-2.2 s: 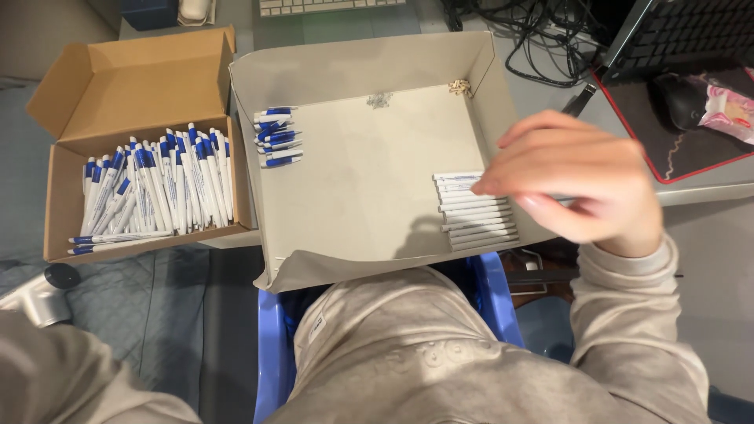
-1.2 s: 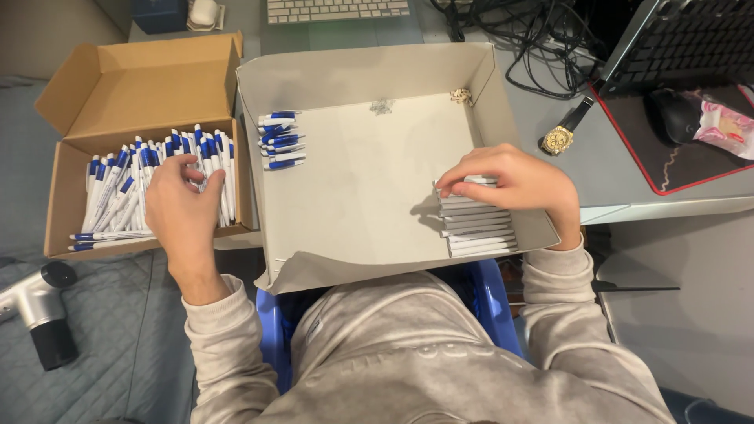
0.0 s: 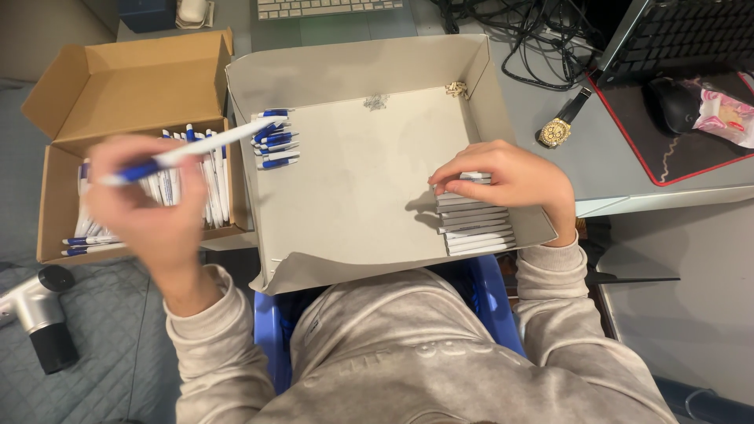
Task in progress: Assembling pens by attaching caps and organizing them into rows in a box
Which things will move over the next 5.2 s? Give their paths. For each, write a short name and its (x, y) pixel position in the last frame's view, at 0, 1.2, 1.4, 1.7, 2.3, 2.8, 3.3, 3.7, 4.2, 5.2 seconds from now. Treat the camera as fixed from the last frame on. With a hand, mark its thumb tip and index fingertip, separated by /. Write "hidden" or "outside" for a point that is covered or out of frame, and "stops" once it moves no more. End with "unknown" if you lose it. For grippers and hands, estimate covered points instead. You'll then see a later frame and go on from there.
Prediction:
white pen with blue cap: (194, 148) (399, 186) (397, 187) (400, 189) (402, 189) (402, 185) (403, 186) (404, 187) (406, 187) (405, 181)
left hand: (192, 149)/(176, 147) (348, 204)/(362, 187) (349, 201)/(359, 190) (353, 199)/(363, 190) (359, 203)/(367, 183) (357, 195)/(373, 184) (360, 196)/(376, 186) (361, 197)/(381, 187) (363, 195)/(384, 191) (361, 189)/(372, 187)
right hand: (447, 186)/(431, 183) (449, 180)/(449, 196) (450, 178)/(453, 198) (451, 180)/(463, 201) (451, 174)/(473, 199) (449, 172)/(478, 192) (448, 172)/(476, 189) (448, 173)/(471, 189) (448, 172)/(464, 190) (446, 170)/(453, 191)

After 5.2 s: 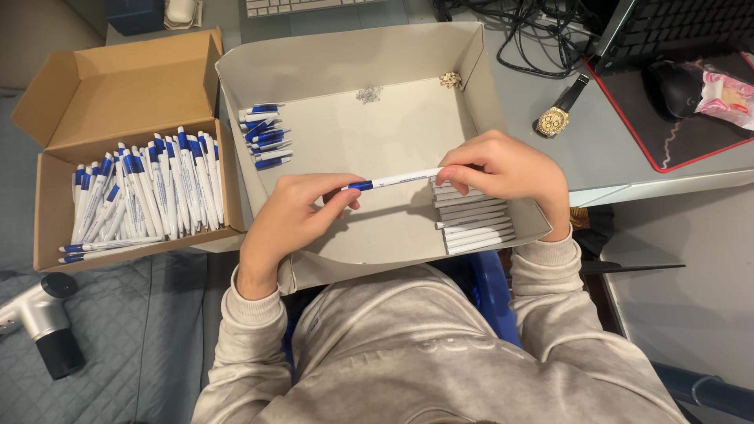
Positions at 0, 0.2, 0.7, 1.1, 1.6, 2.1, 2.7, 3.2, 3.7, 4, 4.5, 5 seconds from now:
left hand: (353, 189)/(365, 187) (354, 191)/(366, 191) (356, 191)/(368, 178) (356, 199)/(365, 173) (358, 197)/(369, 183) (359, 194)/(372, 188) (359, 198)/(369, 171) (356, 197)/(362, 180) (358, 197)/(366, 186) (360, 195)/(368, 191) (361, 195)/(371, 179) (356, 197)/(362, 175)
right hand: (440, 167)/(448, 187) (441, 171)/(440, 185) (442, 172)/(432, 168) (446, 160)/(442, 177) (446, 161)/(445, 179) (444, 171)/(439, 174) (444, 164)/(440, 175) (446, 162)/(444, 180) (442, 170)/(440, 178) (444, 176)/(439, 175) (442, 173)/(439, 173) (445, 160)/(445, 180)

